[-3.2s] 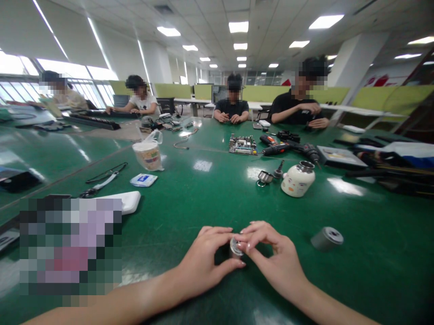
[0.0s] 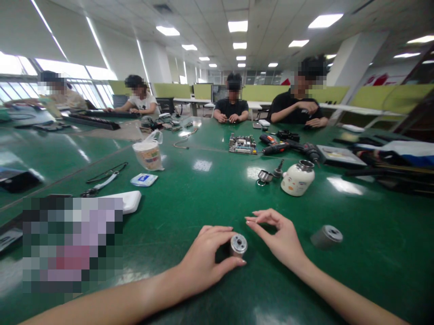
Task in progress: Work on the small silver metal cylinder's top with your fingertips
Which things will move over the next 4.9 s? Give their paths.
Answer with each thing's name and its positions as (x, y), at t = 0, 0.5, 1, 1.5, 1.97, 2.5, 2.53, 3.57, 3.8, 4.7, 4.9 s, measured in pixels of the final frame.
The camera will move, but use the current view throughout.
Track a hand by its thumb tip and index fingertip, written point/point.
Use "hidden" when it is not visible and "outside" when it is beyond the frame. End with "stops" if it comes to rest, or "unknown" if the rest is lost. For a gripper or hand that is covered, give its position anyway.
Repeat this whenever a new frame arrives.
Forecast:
right hand: (248, 223)/(255, 225) (242, 239)/(251, 247) (242, 242)/(251, 246) (249, 225)/(254, 227) (245, 235)/(257, 241) (240, 241)/(248, 247) (240, 242)/(249, 247) (252, 226)/(262, 231) (250, 222)/(255, 226) (242, 237)/(247, 244) (242, 241)/(243, 248)

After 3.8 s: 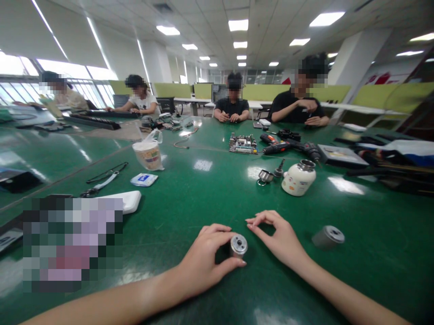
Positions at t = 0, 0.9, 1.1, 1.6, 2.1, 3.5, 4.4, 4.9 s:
right hand: (251, 222)/(255, 226) (243, 238)/(248, 245) (242, 242)/(244, 248) (251, 236)/(256, 227) (250, 221)/(255, 217) (245, 243)/(242, 233) (251, 222)/(257, 225) (245, 239)/(252, 245)

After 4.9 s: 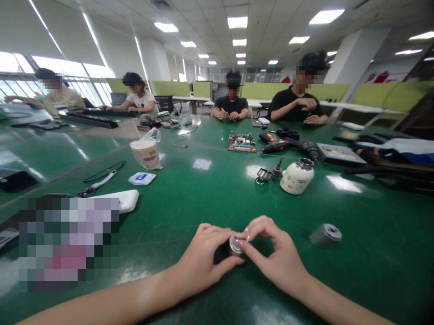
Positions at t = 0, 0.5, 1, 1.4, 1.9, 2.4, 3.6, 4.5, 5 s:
right hand: (243, 238)/(250, 244) (241, 238)/(245, 239) (250, 219)/(253, 222) (240, 240)/(247, 247) (239, 241)/(251, 247) (250, 219)/(254, 223) (248, 224)/(257, 230) (238, 240)/(243, 249) (240, 241)/(242, 239)

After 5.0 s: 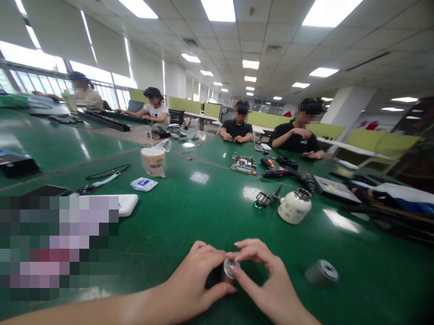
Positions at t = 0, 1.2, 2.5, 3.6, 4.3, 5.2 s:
right hand: (236, 264)/(239, 262) (235, 260)/(239, 273) (238, 257)/(250, 270) (233, 262)/(246, 284) (246, 244)/(258, 251) (254, 250)/(264, 251)

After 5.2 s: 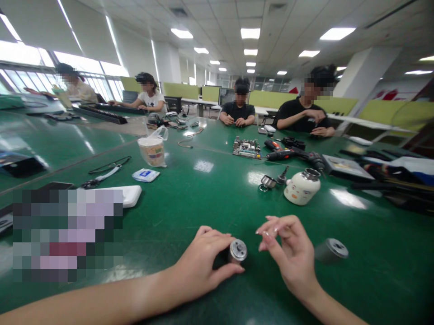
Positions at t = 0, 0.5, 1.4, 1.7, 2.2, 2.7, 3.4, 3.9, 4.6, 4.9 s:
right hand: (260, 234)/(270, 234) (255, 222)/(263, 225) (253, 235)/(263, 236) (241, 249)/(245, 244) (251, 226)/(257, 227) (241, 247)/(249, 257) (245, 248)/(252, 243) (251, 226)/(255, 230) (264, 229)/(276, 236) (243, 247)/(249, 239)

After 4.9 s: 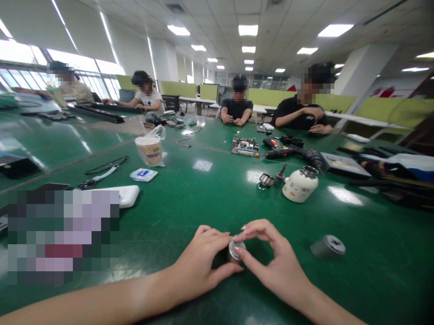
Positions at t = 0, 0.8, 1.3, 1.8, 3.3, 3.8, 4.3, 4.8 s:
right hand: (242, 245)/(248, 237) (239, 246)/(244, 244) (254, 230)/(263, 230) (238, 245)/(242, 241) (240, 245)/(243, 250) (238, 245)/(243, 255) (242, 248)/(248, 245) (256, 215)/(264, 218)

